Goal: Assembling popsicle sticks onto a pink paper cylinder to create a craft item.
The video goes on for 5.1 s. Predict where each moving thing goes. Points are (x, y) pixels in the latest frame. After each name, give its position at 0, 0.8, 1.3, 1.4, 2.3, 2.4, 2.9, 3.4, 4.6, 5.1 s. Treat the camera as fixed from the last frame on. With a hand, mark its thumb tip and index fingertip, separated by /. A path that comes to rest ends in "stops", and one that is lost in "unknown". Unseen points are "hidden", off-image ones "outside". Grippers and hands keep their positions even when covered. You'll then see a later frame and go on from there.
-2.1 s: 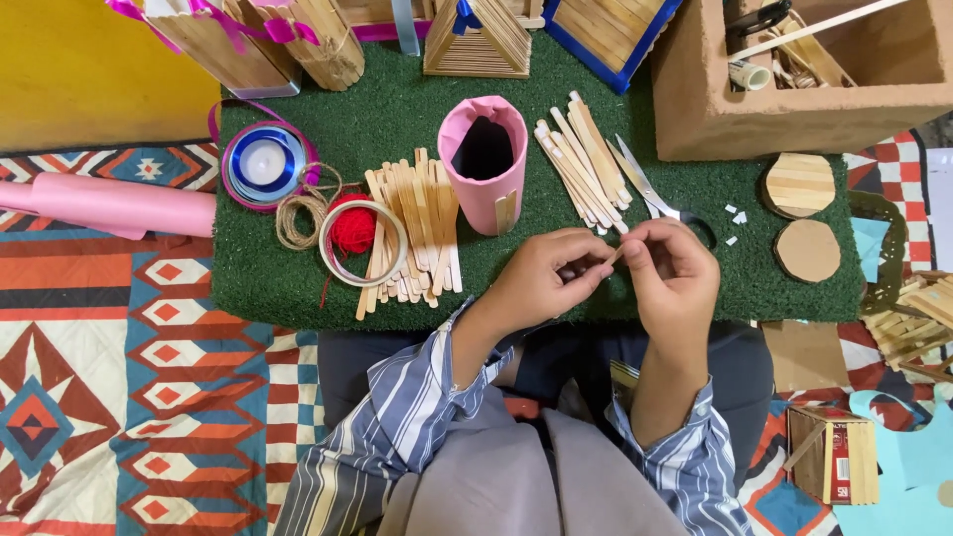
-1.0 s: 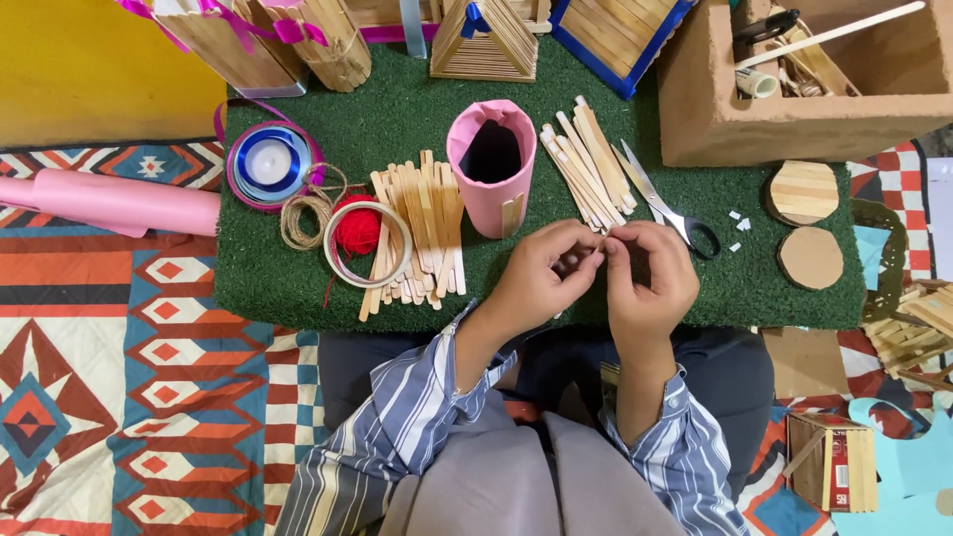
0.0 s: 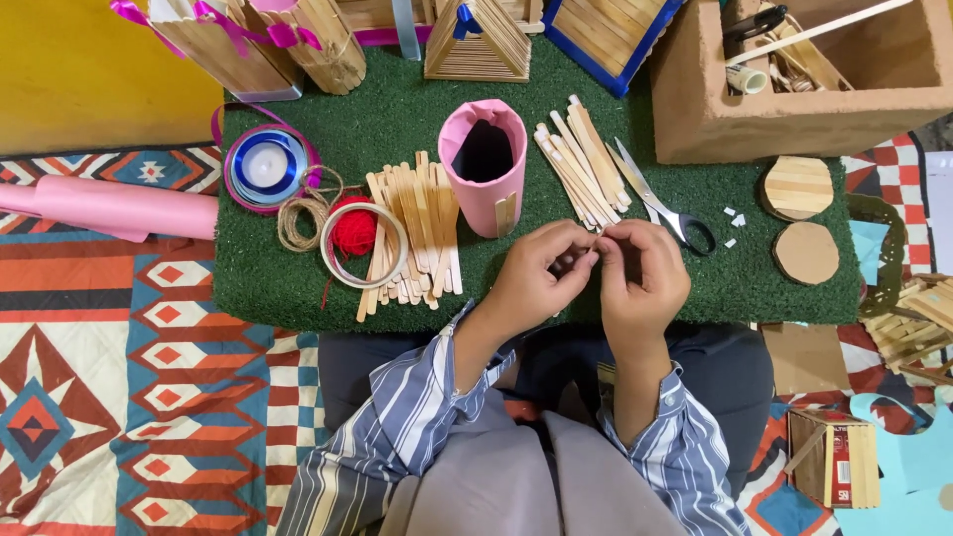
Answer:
wooden popsicle stick: (584, 259) (584, 256) (586, 257) (586, 257) (593, 265) (586, 274) (587, 257) (585, 255) (597, 192) (603, 191)
left hand: (589, 256)/(598, 254) (589, 256)/(596, 256) (589, 257)/(597, 255) (589, 257)/(597, 253) (596, 263)/(603, 260) (596, 261)/(600, 253) (588, 247)/(581, 232) (587, 235)/(582, 221) (585, 232)/(591, 242) (587, 235)/(593, 244)
right hand: (603, 231)/(608, 232) (598, 233)/(605, 233) (601, 233)/(605, 238) (601, 232)/(605, 238) (623, 231)/(612, 238) (621, 230)/(608, 241) (743, 242)/(745, 224) (648, 260)/(653, 251) (599, 244)/(597, 244) (595, 248)/(594, 243)

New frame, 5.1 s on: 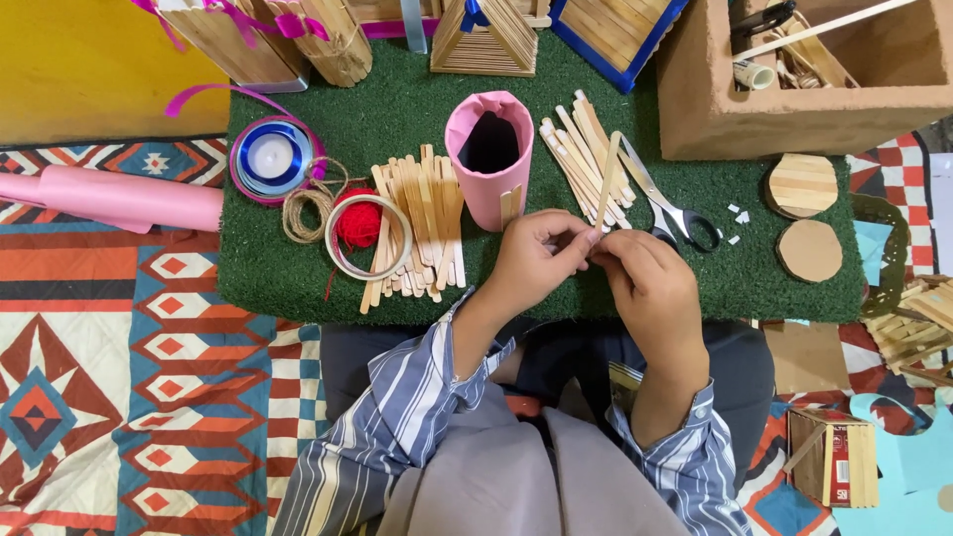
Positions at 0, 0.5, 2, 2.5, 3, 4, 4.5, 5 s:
wooden popsicle stick: (608, 188) (600, 190) (600, 188) (602, 187) (592, 189) (593, 188) (595, 189) (587, 189)
right hand: (598, 245)/(598, 240) (601, 246)/(603, 245) (602, 247)/(601, 247) (598, 247)/(599, 248) (602, 247)/(605, 245) (602, 243)/(604, 245) (606, 245)/(603, 246) (605, 243)/(608, 224)

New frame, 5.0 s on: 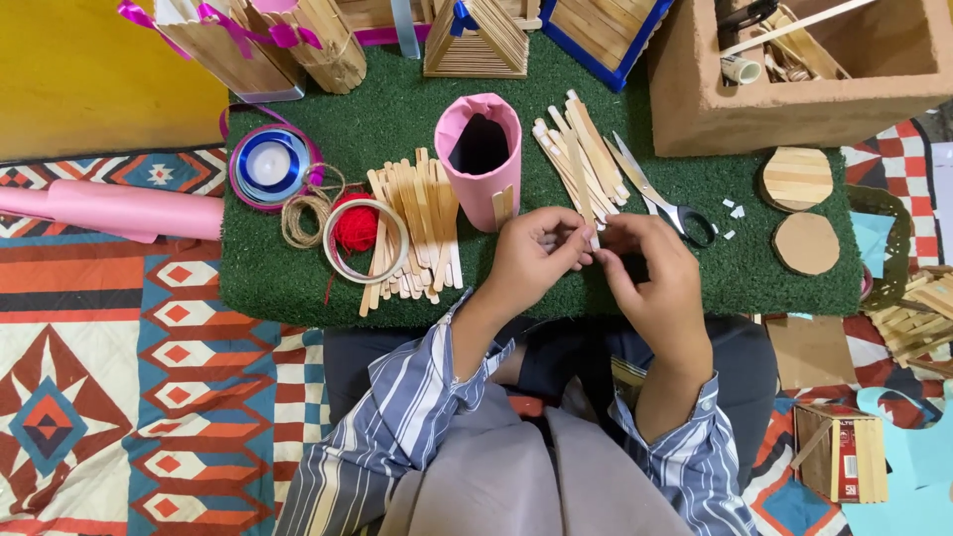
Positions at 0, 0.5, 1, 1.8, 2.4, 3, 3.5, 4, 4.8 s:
wooden popsicle stick: (582, 189) (595, 296) (593, 250) (589, 260) stops
left hand: (585, 233)/(591, 231) (595, 242)/(612, 248) (599, 257)/(600, 253) (600, 263)/(605, 241) stops
right hand: (601, 242)/(604, 223) (628, 275)/(628, 275) (616, 241)/(626, 241) (615, 237)/(623, 233) stops

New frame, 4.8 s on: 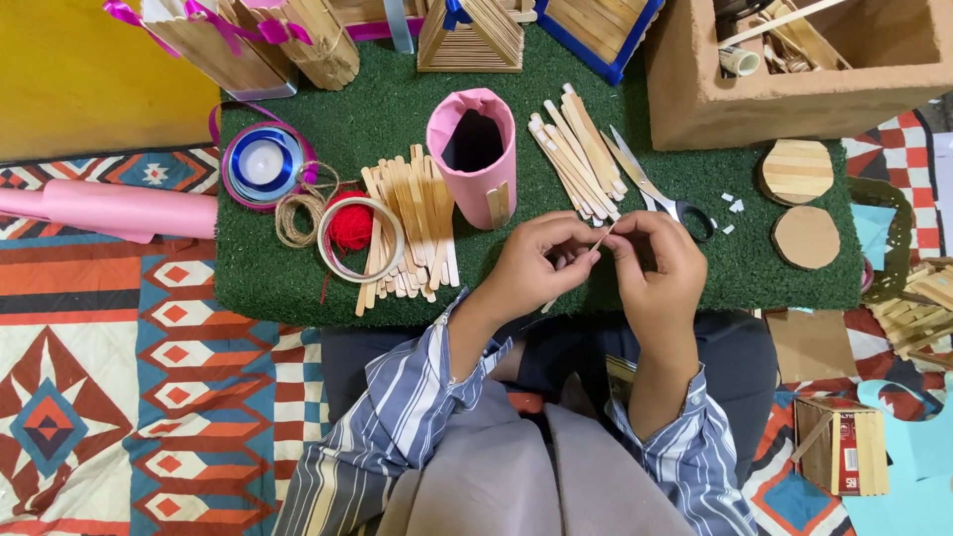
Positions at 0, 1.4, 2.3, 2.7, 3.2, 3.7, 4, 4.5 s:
left hand: (591, 255)/(602, 240) (591, 252)/(597, 240) (590, 253)/(596, 239) (592, 253)/(599, 245) (591, 255)/(600, 240) (593, 253)/(599, 233) (590, 249)/(590, 226) (586, 242)/(582, 222)
right hand: (609, 229)/(617, 230) (606, 229)/(607, 235) (604, 229)/(611, 228) (610, 229)/(615, 231) (620, 231)/(619, 233) (620, 232)/(612, 244) (733, 220)/(739, 215) (667, 233)/(650, 221)

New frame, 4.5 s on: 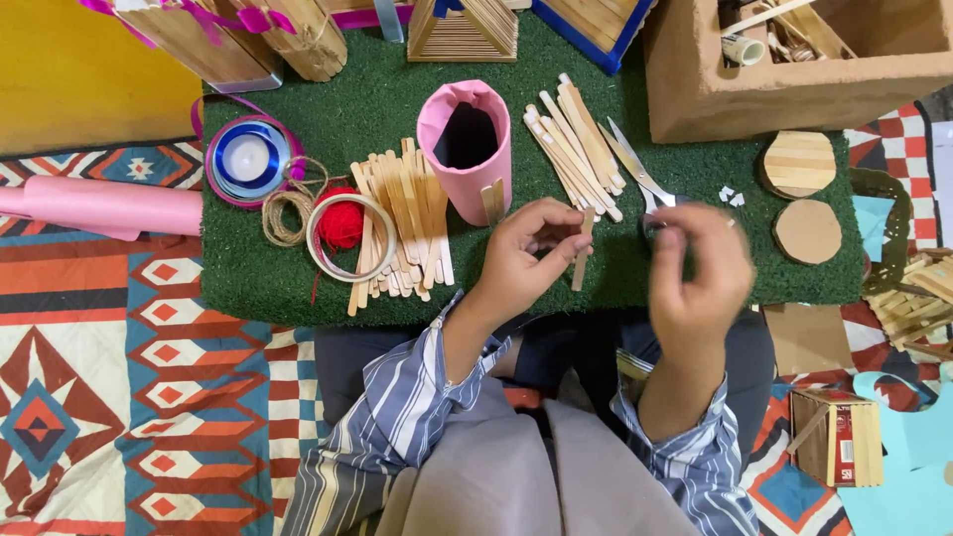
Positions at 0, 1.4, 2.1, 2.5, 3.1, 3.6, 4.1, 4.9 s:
wooden popsicle stick: (582, 249) (572, 239) (554, 235) (549, 235) (549, 236) (546, 237) (544, 232) (537, 219)
pink paper cylinder: (468, 153) (533, 197) (533, 194) (532, 194) (531, 194) (531, 195) (528, 193) (521, 185)
left hand: (588, 236)/(584, 215) (554, 226)/(508, 150) (551, 226)/(507, 148) (553, 226)/(509, 147) (554, 229)/(511, 150) (552, 230)/(512, 153) (549, 227)/(517, 153) (535, 207)/(512, 152)
right hand: (672, 228)/(654, 216) (571, 253)/(582, 238) (551, 244)/(560, 233) (547, 241)/(559, 229) (546, 240)/(559, 224) (543, 242)/(554, 225) (540, 238)/(547, 223) (540, 266)/(541, 218)

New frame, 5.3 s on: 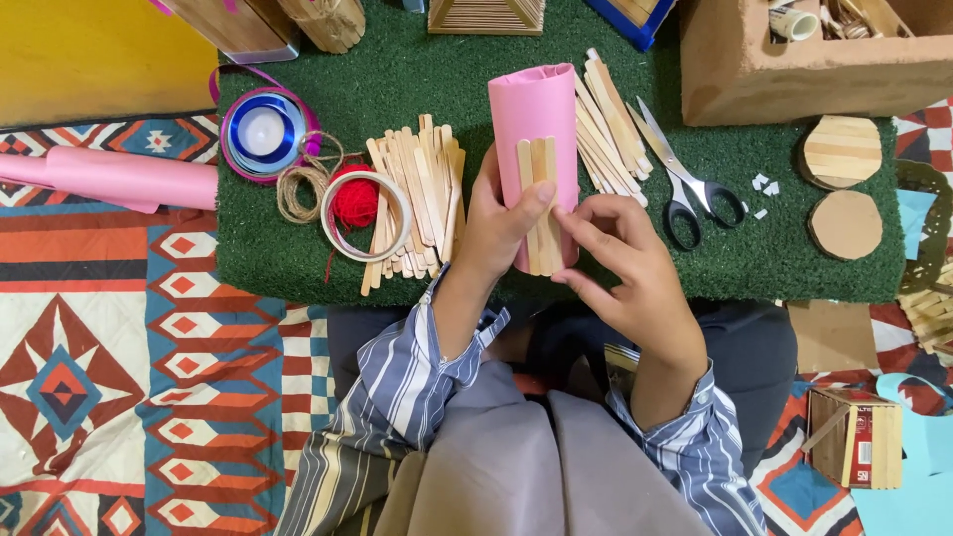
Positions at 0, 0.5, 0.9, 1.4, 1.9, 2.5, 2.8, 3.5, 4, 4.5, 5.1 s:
left hand: (554, 190)/(530, 132) (552, 186)/(526, 129) (548, 173)/(525, 126) (553, 173)/(523, 122) (553, 171)/(525, 122) (554, 169)/(524, 121) (553, 168)/(514, 118) (561, 177)/(518, 120) stops
right hand: (552, 266)/(555, 206) (546, 269)/(557, 205) (551, 263)/(558, 206) (551, 258)/(556, 203) (562, 256)/(559, 204) (548, 258)/(564, 189) (563, 243)/(559, 216) (554, 227)/(564, 214) (560, 226)/(567, 214) stops

